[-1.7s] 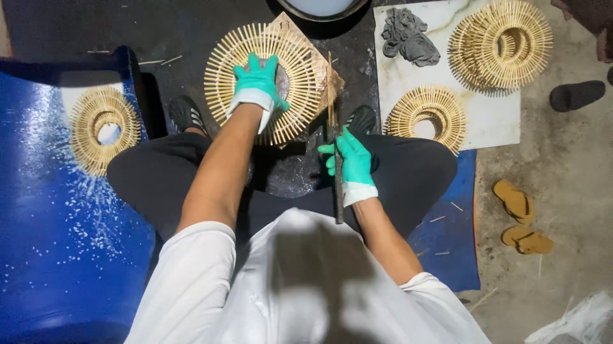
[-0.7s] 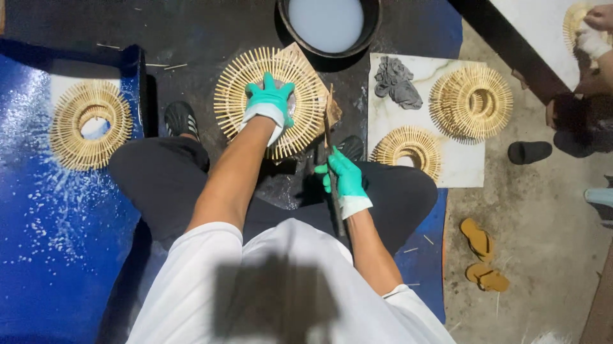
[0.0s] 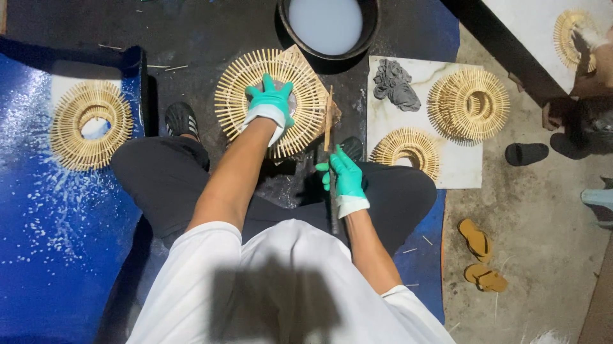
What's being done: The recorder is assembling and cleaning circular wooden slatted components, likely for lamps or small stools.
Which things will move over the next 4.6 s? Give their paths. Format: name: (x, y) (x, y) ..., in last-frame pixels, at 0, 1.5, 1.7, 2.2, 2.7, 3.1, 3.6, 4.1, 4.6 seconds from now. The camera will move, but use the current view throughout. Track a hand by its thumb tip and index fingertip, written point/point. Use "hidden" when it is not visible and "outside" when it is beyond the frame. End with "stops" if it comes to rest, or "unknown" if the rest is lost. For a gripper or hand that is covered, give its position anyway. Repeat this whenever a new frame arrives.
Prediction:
left hand: (290, 128)/(290, 87) (289, 127)/(285, 82) (290, 127)/(288, 85) (286, 123)/(291, 92) (285, 121)/(294, 94) (286, 119)/(286, 89) (290, 119)/(277, 87) (286, 122)/(280, 85) (295, 115)/(277, 85)

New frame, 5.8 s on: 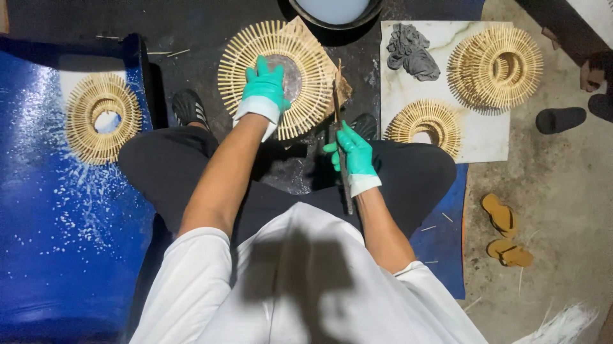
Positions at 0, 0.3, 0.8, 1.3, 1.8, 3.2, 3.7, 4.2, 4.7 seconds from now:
left hand: (287, 105)/(281, 65) (288, 103)/(280, 64) (298, 93)/(276, 60) (289, 94)/(282, 66) (288, 98)/(286, 69) (281, 97)/(277, 60) (287, 102)/(282, 63) stops

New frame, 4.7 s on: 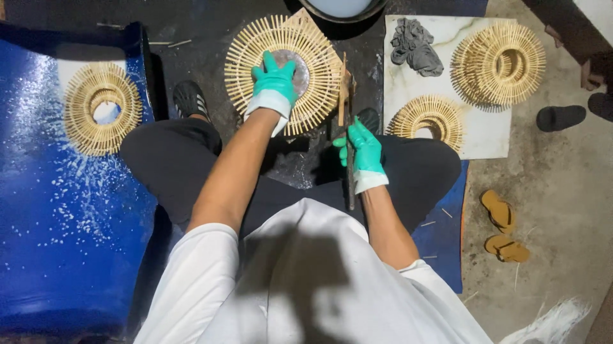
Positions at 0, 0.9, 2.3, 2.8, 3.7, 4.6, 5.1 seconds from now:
bamboo spoked ring: (284, 75) (282, 75) (281, 78) (284, 73) (284, 73) (287, 73) (305, 74)
long dark metal blade: (351, 146) (352, 147) (348, 148) (345, 149) (350, 145) (352, 141) (411, 101)
round metal turntable with square peg: (284, 75) (285, 77) (287, 79) (287, 74) (296, 73) (296, 73) (293, 92)
left hand: (293, 95)/(294, 65) (294, 95)/(295, 67) (288, 101)/(278, 60) (293, 92)/(273, 65) (287, 95)/(268, 59) (281, 97)/(270, 63) (264, 95)/(262, 89)
right hand: (349, 131)/(348, 120) (350, 129)/(347, 118) (351, 129)/(350, 117) (346, 131)/(343, 120) (350, 128)/(347, 117) (352, 124)/(349, 113) (417, 88)/(406, 82)

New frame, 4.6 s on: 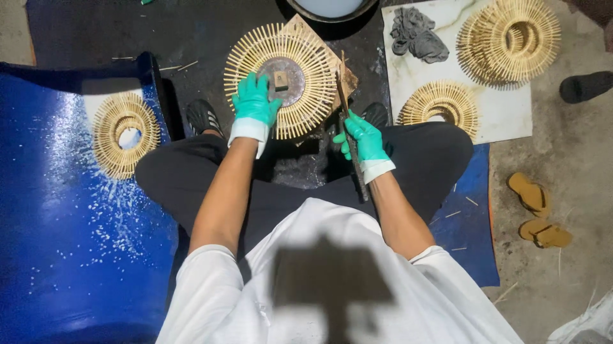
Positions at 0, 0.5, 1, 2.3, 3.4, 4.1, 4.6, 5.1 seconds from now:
bamboo spoked ring: (282, 81) (297, 80) (294, 80) (434, 124) (451, 144) stops
long dark metal blade: (351, 138) (399, 89) (323, 93) (384, 14) (336, 75) (349, 81) (358, 44) (373, 67)
bamboo spoked ring: (125, 135) (125, 135) (125, 135) (125, 135) (125, 135) (97, 155) (110, 203) (208, 121)
small stack of bamboo spoked rings: (128, 139) (128, 139) (128, 139) (128, 139) (128, 139) (101, 158) (123, 214) hidden
round metal turntable with square peg: (281, 81) (304, 64) stops
left hand: (278, 106)/(262, 75) (263, 106)/(260, 100) (263, 107)/(260, 102) (343, 98)/(345, 92) (117, 228)/(88, 235) (166, 164)/(142, 161) (148, 228)/(155, 204) unknown
right hand: (347, 121)/(344, 110) (403, 76)/(392, 72) (321, 108)/(323, 83) (387, 55)/(394, 38) (333, 93)/(334, 65) (338, 80)/(345, 53) (348, 63)/(354, 38) (378, 50)/(362, 43)

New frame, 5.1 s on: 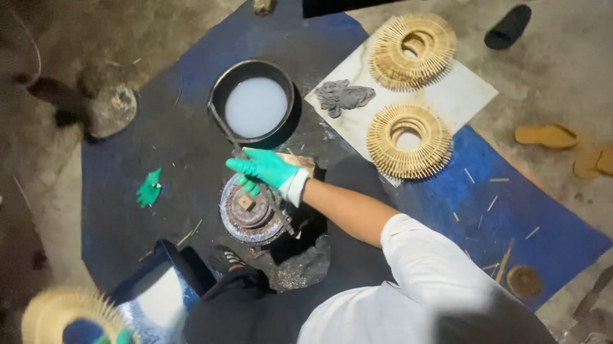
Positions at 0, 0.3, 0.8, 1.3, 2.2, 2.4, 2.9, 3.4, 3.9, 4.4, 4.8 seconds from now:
long dark metal blade: (249, 167) (248, 187) (259, 176) (285, 175) (266, 218) (259, 222) (258, 223) (259, 228) (264, 227) (261, 230) (258, 230)
bamboo spoked ring: (190, 286) (179, 210) (201, 178) (180, 186) (198, 173) (204, 174) (204, 181) (198, 180) (206, 182) (195, 186) (198, 181)
right hand: (232, 163)/(237, 158) (228, 179)/(227, 180) (244, 174)/(239, 168) (270, 155)/(271, 141) (238, 212)/(229, 208) (242, 218)/(230, 214) (242, 217)/(231, 210) (241, 222)/(230, 219) stops

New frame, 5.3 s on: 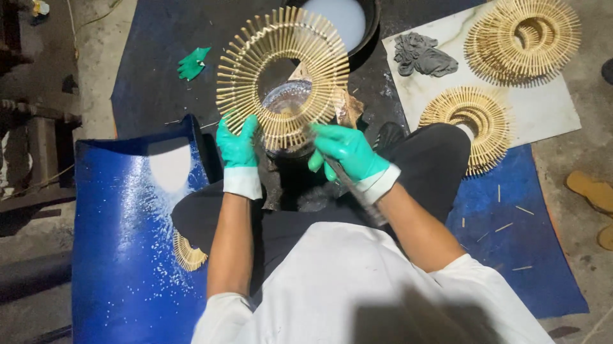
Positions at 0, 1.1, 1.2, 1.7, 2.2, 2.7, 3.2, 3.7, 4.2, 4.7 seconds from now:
long dark metal blade: (343, 174) (332, 167) (338, 165) (333, 162) (347, 180) (331, 161) (331, 167) (329, 160) (332, 165) (332, 160)
bamboo spoked ring: (284, 79) (284, 88) (284, 87) (288, 95) (282, 90) (286, 96) (281, 95) (288, 86) (278, 92) (280, 97)
left hand: (254, 119)/(241, 108) (253, 124)/(243, 115) (253, 124)/(243, 115) (259, 129)/(244, 115) (252, 127)/(241, 117) (259, 130)/(246, 116) (250, 129)/(236, 119) (260, 131)/(243, 115) (250, 131)/(236, 120) (253, 135)/(239, 123)
right hand: (322, 142)/(311, 131) (318, 150)/(305, 145) (321, 149)/(309, 139) (321, 148)/(307, 140) (318, 148)/(307, 138) (319, 145)/(304, 139) (317, 153)/(304, 146) (316, 145)/(302, 136) (316, 151)/(303, 142) (319, 143)/(304, 136)

